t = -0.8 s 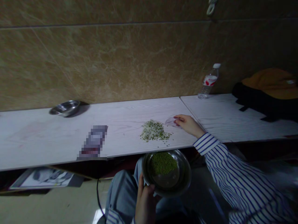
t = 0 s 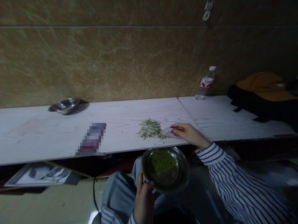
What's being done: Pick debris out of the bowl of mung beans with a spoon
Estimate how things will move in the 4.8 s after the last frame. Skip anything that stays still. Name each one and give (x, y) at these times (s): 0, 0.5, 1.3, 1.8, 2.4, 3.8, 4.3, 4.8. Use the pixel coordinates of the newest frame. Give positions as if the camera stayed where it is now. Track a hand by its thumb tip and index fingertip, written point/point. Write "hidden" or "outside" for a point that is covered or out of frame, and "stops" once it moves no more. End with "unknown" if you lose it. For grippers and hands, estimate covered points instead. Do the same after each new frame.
clear plastic spoon: (169, 131) (175, 131) (175, 137) (171, 137) (162, 137) (165, 125) (170, 122) (165, 127)
right hand: (174, 130)/(170, 128) (179, 132)/(176, 128) (180, 136)/(176, 133) (175, 137)/(171, 133) (167, 137)/(163, 134) (169, 124)/(166, 122) (173, 123)/(171, 120) (169, 128)/(165, 124)

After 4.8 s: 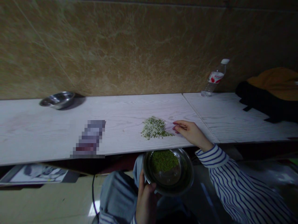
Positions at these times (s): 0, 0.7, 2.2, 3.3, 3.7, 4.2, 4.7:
clear plastic spoon: (171, 127) (171, 132) (175, 137) (170, 137) (170, 136) (166, 136) (165, 136)
right hand: (175, 127)/(171, 124) (175, 132)/(170, 129) (180, 137)/(175, 133) (175, 138)/(170, 134) (174, 136)/(170, 133) (171, 136)/(166, 132) (170, 136)/(165, 133)

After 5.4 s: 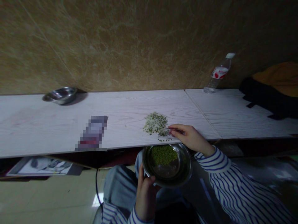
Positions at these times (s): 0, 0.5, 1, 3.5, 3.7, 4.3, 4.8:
steel bowl of mung beans: (167, 165) (168, 165) (164, 171) (166, 171) stops
clear plastic spoon: (167, 131) (164, 134) (170, 137) (169, 121) (165, 122) (167, 130) (173, 133)
left hand: (153, 175)/(146, 158) (154, 175)/(146, 158) (148, 180)/(142, 163) (150, 180)/(144, 166) (150, 180)/(144, 165) stops
right hand: (172, 132)/(166, 128) (170, 134)/(163, 131) (176, 136)/(170, 133) (173, 122)/(168, 119) (171, 124)/(165, 122) (174, 131)/(168, 129) (180, 135)/(174, 132)

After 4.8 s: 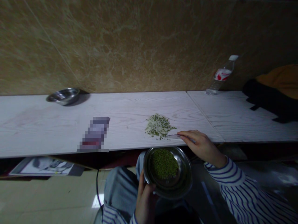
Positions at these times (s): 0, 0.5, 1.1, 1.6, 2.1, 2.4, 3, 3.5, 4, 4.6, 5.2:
clear plastic spoon: (175, 136) (173, 136) (167, 136) (163, 138) (162, 139) (162, 145) (166, 135) (168, 128) (166, 132) (163, 135) (167, 136)
right hand: (183, 137)/(176, 134) (179, 137)/(173, 134) (174, 137)/(167, 134) (170, 138)/(163, 135) (170, 141)/(162, 137) (172, 145)/(163, 142) (173, 136)/(167, 132) (173, 130)/(168, 126) (172, 133)/(166, 129) (171, 135)/(164, 133) (175, 138)/(168, 134)

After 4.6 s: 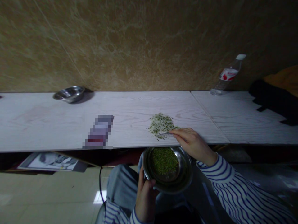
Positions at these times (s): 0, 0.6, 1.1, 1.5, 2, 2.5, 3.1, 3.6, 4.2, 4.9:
clear plastic spoon: (167, 134) (171, 135) (179, 136) (182, 135) (174, 139) (171, 141) (172, 134) (168, 137) (165, 136) (157, 143)
left hand: (153, 178)/(147, 162) (153, 177)/(146, 161) (154, 178)/(147, 161) (154, 178)/(147, 161) (154, 178)/(147, 160) (154, 177)/(147, 160) (153, 177)/(146, 160) (153, 177)/(147, 161) (152, 177)/(146, 160) (148, 176)/(141, 159)
right hand: (176, 135)/(168, 132) (180, 137)/(172, 134) (188, 138)/(181, 134) (190, 137)/(183, 133) (181, 142)/(175, 137) (179, 143)/(173, 139) (179, 137)/(173, 132) (175, 140)/(170, 135) (172, 138)/(166, 133) (165, 144)/(158, 141)

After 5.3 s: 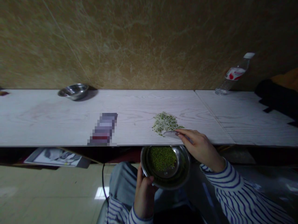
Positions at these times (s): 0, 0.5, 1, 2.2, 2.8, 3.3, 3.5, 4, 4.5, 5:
right hand: (180, 135)/(174, 130) (177, 135)/(171, 131) (181, 138)/(175, 134) (180, 138)/(174, 133) (179, 140)/(171, 136) (178, 138)/(172, 133) (179, 136)/(172, 131) (175, 137)/(169, 133) (177, 135)/(171, 130) (175, 135)/(169, 130)

